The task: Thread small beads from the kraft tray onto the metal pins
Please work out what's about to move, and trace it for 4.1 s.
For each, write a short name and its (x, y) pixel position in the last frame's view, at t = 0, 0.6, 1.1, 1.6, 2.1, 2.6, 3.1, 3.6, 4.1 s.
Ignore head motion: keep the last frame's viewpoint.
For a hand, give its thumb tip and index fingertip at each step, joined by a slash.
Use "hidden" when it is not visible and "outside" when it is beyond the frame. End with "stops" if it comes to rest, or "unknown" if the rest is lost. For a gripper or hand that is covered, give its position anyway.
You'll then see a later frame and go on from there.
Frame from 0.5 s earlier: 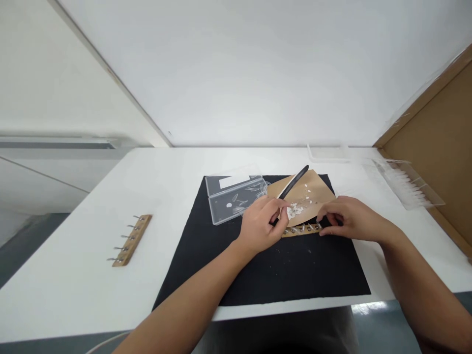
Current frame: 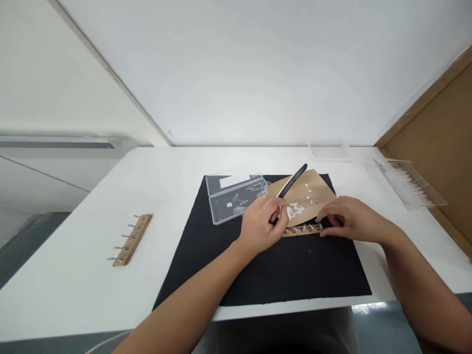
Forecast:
right hand: (322, 235)/(320, 224) (317, 235)/(312, 224) (316, 235)/(310, 225) (313, 236)/(311, 225) (304, 236)/(306, 222) (305, 232)/(306, 224) (306, 233)/(304, 223) (301, 235)/(292, 224) (300, 233)/(291, 224)

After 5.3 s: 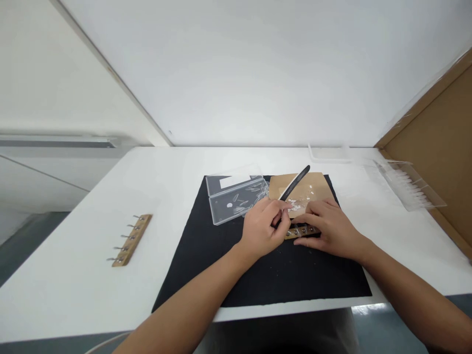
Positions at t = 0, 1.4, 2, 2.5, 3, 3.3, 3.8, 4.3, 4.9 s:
black tweezers: (294, 184) (296, 184) (295, 184) (296, 184) (295, 204) (289, 214) (289, 216) (290, 216) (297, 199)
left hand: (285, 210)/(291, 210) (287, 210)/(292, 211) (287, 211)/(292, 211) (288, 212)/(293, 211) (281, 225)/(281, 227) (284, 235)/(283, 231) (286, 233)/(287, 234) (287, 230)/(286, 230) (284, 219)/(281, 220)
right hand: (297, 241)/(294, 222) (292, 241)/(290, 234) (296, 237)/(290, 234) (293, 239)/(292, 235) (294, 237)/(296, 235) (294, 237)/(299, 235) (293, 238)/(298, 235) (296, 239)/(298, 238) (316, 232)/(315, 225)

